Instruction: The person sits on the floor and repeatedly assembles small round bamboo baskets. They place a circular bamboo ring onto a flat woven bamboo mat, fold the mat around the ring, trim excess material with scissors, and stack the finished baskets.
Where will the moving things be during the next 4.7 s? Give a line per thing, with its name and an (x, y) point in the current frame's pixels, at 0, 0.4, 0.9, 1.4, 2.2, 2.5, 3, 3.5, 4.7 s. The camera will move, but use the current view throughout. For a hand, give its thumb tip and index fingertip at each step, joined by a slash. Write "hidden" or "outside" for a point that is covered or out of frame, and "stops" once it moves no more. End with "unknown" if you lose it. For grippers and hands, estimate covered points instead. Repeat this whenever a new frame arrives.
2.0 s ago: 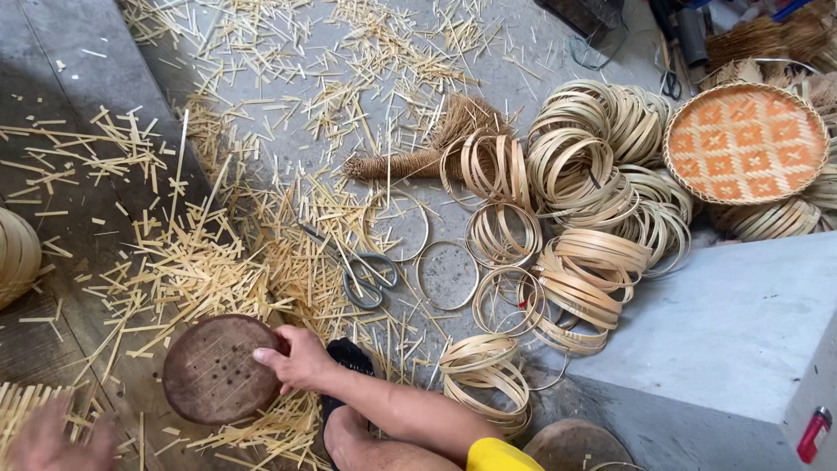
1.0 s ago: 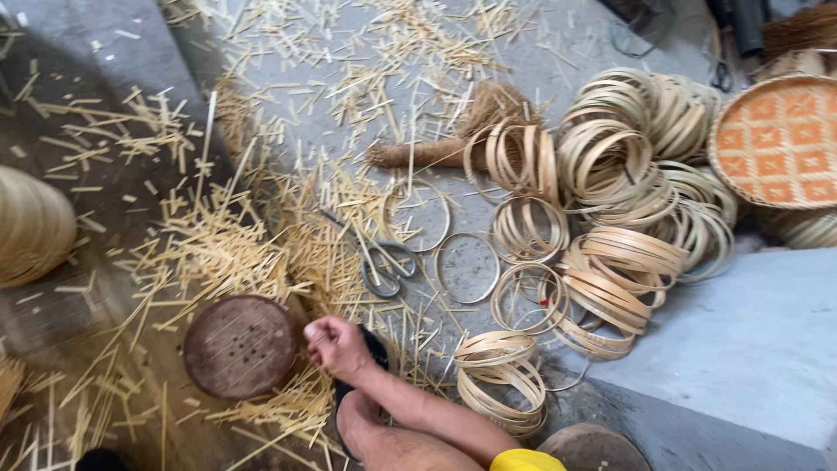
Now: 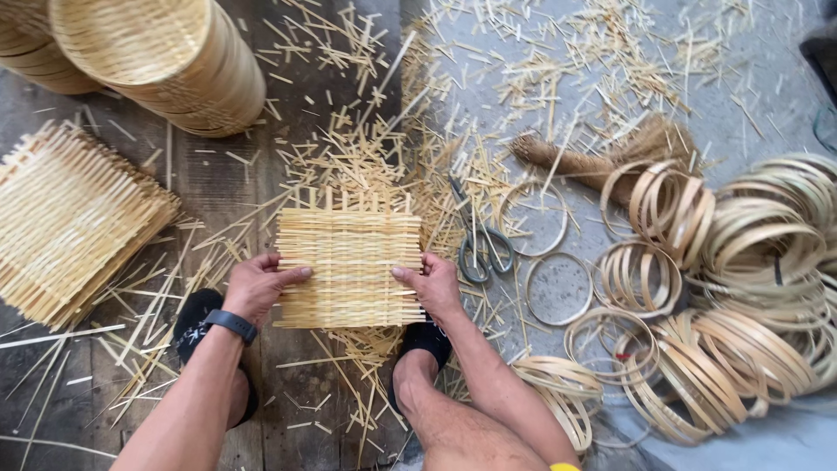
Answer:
thin bamboo ring: (558, 289) (558, 289) (549, 289) (472, 229) (381, 291) (374, 286) (335, 276) (338, 256) (340, 251)
left hand: (305, 273)/(292, 261) (299, 266)/(265, 248) (320, 252)/(300, 229) (367, 249)/(396, 256) (296, 270)/(284, 315) (284, 267)/(285, 303) (240, 259)/(251, 275) (279, 260)/(274, 250) (279, 260)/(274, 253)
right hand: (394, 271)/(400, 261) (519, 281)/(533, 276) (533, 326)/(543, 311) (542, 302)/(531, 299) (442, 255)/(475, 295) (431, 246)/(432, 282) (386, 271)/(383, 259) (382, 251)/(383, 243) (379, 249)/(385, 240)

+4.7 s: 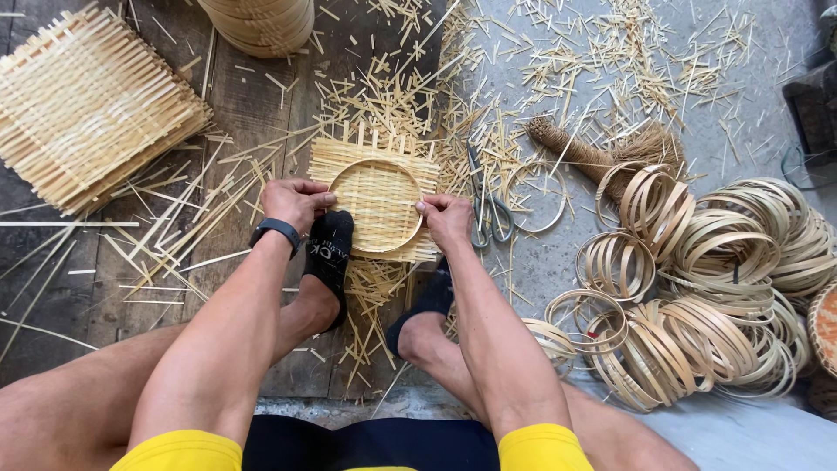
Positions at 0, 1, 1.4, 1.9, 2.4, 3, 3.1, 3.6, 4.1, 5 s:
round wooden mold with block handle: hidden hidden hidden hidden (393, 181) (375, 224) (382, 217) stops
woven bamboo mat: (375, 199) (393, 193) (385, 196) (386, 202) (409, 202) (378, 225) (385, 218) stops
thin bamboo ring: (375, 205) (387, 202) (387, 202) (385, 206) (400, 197) (374, 225) (380, 218) stops
metal scissors with gray-green handles: (484, 200) (484, 200) (484, 200) (484, 200) (484, 200) (478, 223) (483, 224) (470, 243) (456, 238) (453, 227)
left hand: (330, 195)/(326, 189) (384, 154)/(382, 154) (387, 154)/(378, 163) (388, 151)/(379, 168) (390, 219)/(389, 210) (404, 237)/(363, 189) (400, 236)/(380, 185) (397, 234)/(379, 181) (395, 244)/(398, 189) (409, 248)/(387, 188)
right hand: (418, 207)/(424, 200) (361, 239)/(366, 177) (385, 188)/(394, 158) (403, 156)/(408, 186) (548, 219)/(559, 232) (474, 256)/(486, 243) (474, 256)/(479, 245) (442, 260)/(441, 264) (450, 258)/(476, 247) (463, 236)/(479, 230)

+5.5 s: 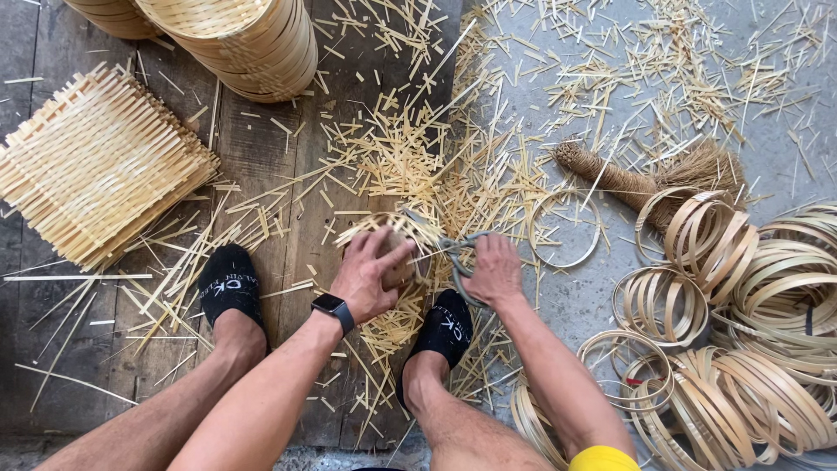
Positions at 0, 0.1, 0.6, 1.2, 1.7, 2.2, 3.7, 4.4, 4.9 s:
metal scissors with gray-green handles: (451, 249) (448, 244) (444, 243) (454, 247) (454, 248) (449, 242) (489, 235) stops
left hand: (391, 294)/(411, 243) (388, 295)/(412, 246) (396, 291)/(398, 233) (378, 291)/(398, 240) (402, 290)/(381, 225) (394, 294)/(403, 240) (375, 232)/(360, 212) (399, 220)/(394, 214) (350, 262)/(340, 254)
right hand: (463, 261)/(483, 253) (461, 260)/(478, 251) (464, 261)/(480, 252) (475, 257)/(485, 254) (467, 260)/(483, 252) (461, 258)/(480, 251) (477, 261)/(507, 244) (426, 255)/(431, 256) (420, 281)/(424, 277)

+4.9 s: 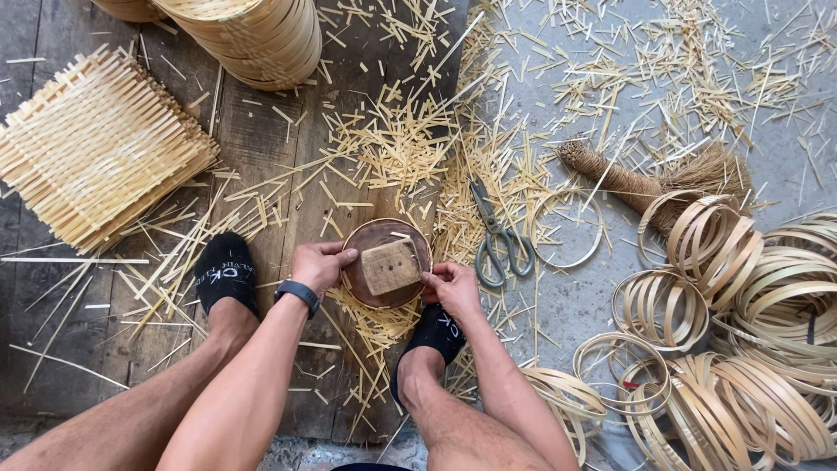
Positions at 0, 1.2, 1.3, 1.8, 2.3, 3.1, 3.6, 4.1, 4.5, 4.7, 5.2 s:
round wooden mold with block handle: (386, 263) (409, 251) (409, 249) (439, 263) (416, 287) (401, 292) (356, 285) stops
woven bamboo mat: hidden (395, 235) (392, 237) (343, 239) (345, 221) outside outside outside outside outside outside
thin bamboo ring: (386, 263) (398, 237) (395, 238) (343, 239) (345, 221) outside outside outside outside outside outside
left hand: (353, 253)/(344, 244) (376, 261)/(367, 235) (390, 246)/(383, 226) (309, 198)/(319, 212) (352, 270)/(367, 248) (199, 8)/outside outside outside outside outside (162, 177)/(102, 113)
right hand: (423, 275)/(427, 271) (416, 266)/(435, 243) (399, 266)/(433, 242) (460, 279)/(444, 258) (443, 304)/(433, 267) (423, 309)/(419, 271) (352, 306)/(368, 230) outside outside outside (417, 284)/(423, 212)

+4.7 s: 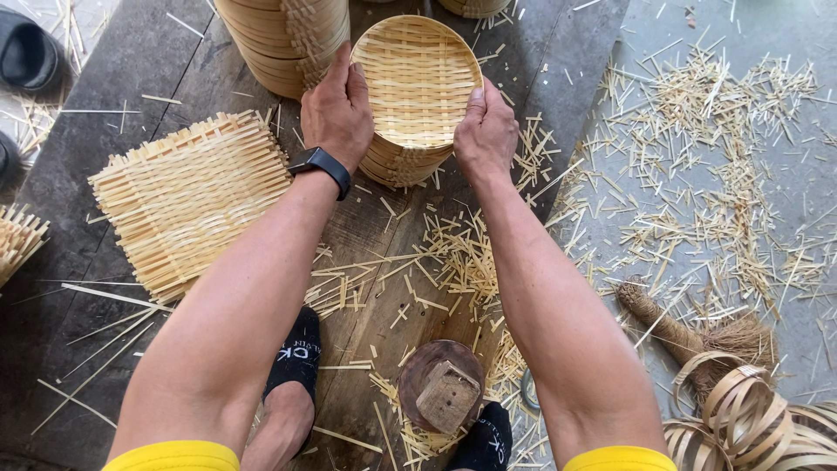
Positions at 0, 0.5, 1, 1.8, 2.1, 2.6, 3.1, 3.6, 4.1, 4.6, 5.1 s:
round wooden mold with block handle: (441, 386) (441, 386) (433, 362) (451, 342) hidden hidden hidden hidden hidden hidden hidden
woven bamboo mat: (191, 200) (191, 200) (204, 197) (462, 280) (453, 340) (441, 332) (444, 327) (468, 340) stops
thin bamboo ring: (601, 346) (601, 346) (601, 346) (601, 346) (601, 346) (601, 346) (601, 346) (613, 374) (523, 431) outside (519, 348)
left hand: (357, 63)/(344, 33) (263, 230)/(233, 166) (220, 252)/(206, 234) (413, 344)/(437, 332) (426, 406)/(447, 392) (407, 324)/(390, 301) (416, 322)/(395, 297) (462, 298)/(447, 284) (523, 392)/(528, 392) (522, 362)/(508, 439) (471, 324)/(480, 348)
right hand: (482, 86)/(479, 75) (512, 407)/(527, 337) (445, 372)/(462, 334) (479, 358)/(465, 365) (507, 365)/(493, 353) (485, 362)/(487, 349) (551, 357)/(556, 351) (603, 400)/(602, 395) (582, 427)/(589, 408) (528, 441)/(536, 433) (633, 403)/(594, 406)

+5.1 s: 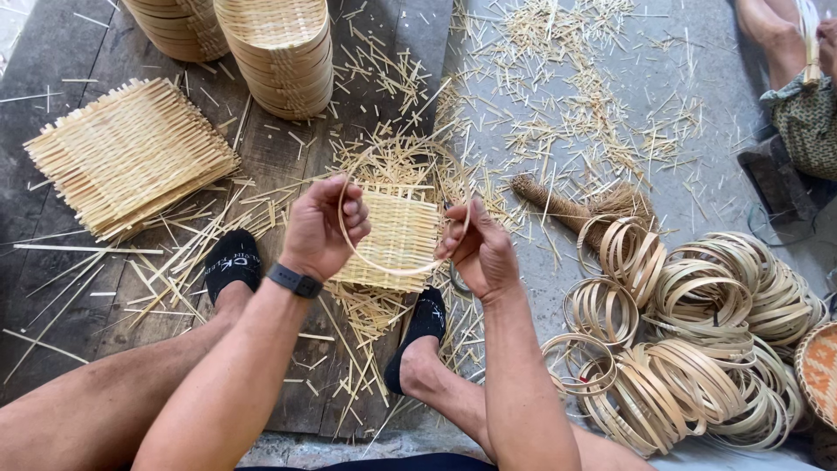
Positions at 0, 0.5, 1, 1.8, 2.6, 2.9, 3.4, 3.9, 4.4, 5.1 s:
woven bamboo mat: (381, 237) (381, 237) (381, 237) (381, 237) (381, 237) (381, 237) (381, 237) (388, 224) (389, 220) (375, 231)
thin bamboo ring: (404, 209) (392, 234) (377, 235) (371, 243) (372, 239) (374, 242) (373, 244) (386, 245) (387, 242) (377, 247)
left hand: (340, 170)/(352, 188) (348, 184)/(347, 209) (327, 190)/(333, 207) (332, 227)/(325, 227) (333, 228)/(328, 220) (333, 227)/(331, 220) (333, 231)/(330, 224) (383, 200)/(384, 198) (383, 197)/(384, 192) (379, 196)/(378, 199)
right hand: (477, 200)/(453, 215) (461, 204)/(454, 234) (440, 217)/(433, 223) (413, 242)/(416, 231) (414, 239)/(418, 231) (414, 240)/(418, 232) (412, 240)/(417, 234) (357, 280)/(369, 210) (353, 270)/(367, 216) (389, 192)/(388, 213)

